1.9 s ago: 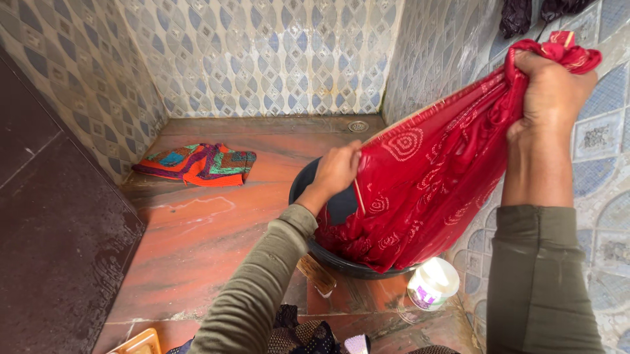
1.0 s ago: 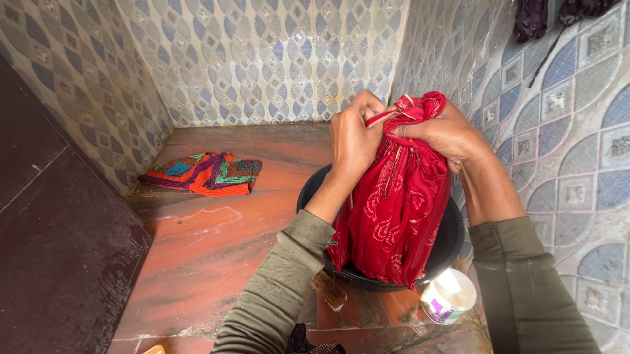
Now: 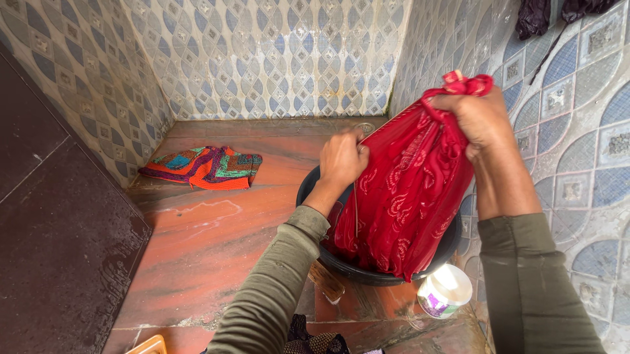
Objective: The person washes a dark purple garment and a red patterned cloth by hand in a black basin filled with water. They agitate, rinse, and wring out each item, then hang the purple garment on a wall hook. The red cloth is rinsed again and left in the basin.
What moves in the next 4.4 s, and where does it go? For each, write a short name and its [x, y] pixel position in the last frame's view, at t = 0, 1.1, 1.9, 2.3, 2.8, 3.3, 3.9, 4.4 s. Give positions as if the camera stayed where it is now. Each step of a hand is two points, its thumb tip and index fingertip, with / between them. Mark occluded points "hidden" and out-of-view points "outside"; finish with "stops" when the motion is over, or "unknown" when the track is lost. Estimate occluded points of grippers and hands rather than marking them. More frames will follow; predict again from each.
red patterned cloth: [411, 187] [406, 188] [393, 192] [386, 193] [399, 188] [415, 177] [389, 187] [413, 179]
left hand: [361, 148]/[360, 143] [367, 99]/[361, 106] [392, 118]/[377, 116] [388, 119]/[374, 119] [385, 145]/[379, 141] [342, 138]/[336, 144] [382, 118]/[378, 113] [368, 143]/[354, 147]
right hand: [435, 99]/[441, 90] [443, 107]/[448, 99] [394, 137]/[394, 126] [388, 137]/[389, 126] [415, 117]/[421, 107] [478, 91]/[492, 83] [390, 128]/[392, 117] [450, 104]/[459, 99]

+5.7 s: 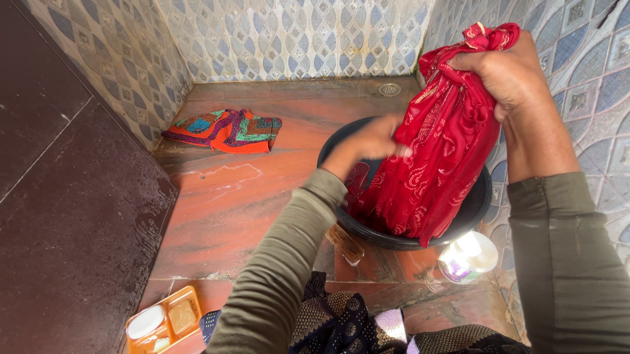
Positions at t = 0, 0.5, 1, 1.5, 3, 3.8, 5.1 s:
red patterned cloth: [438, 143] [464, 126] [465, 125] [470, 110] [385, 217] [384, 194] [393, 144]
left hand: [410, 152]/[415, 133] [402, 96]/[393, 91] [367, 113]/[364, 86] [475, 203]/[434, 145] [363, 205]/[363, 196] [369, 171]/[368, 169] [414, 95]/[416, 73]
right hand: [454, 61]/[460, 50] outside outside outside [375, 219]/[383, 197] [378, 181]/[385, 165] [407, 88]/[418, 72]

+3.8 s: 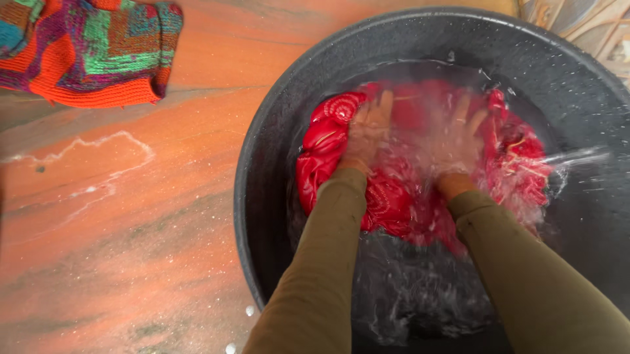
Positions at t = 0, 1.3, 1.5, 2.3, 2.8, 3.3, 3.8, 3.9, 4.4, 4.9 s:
red patterned cloth: [413, 162] hidden outside [396, 223] [397, 190] [402, 196] [428, 197] [549, 166] outside hidden

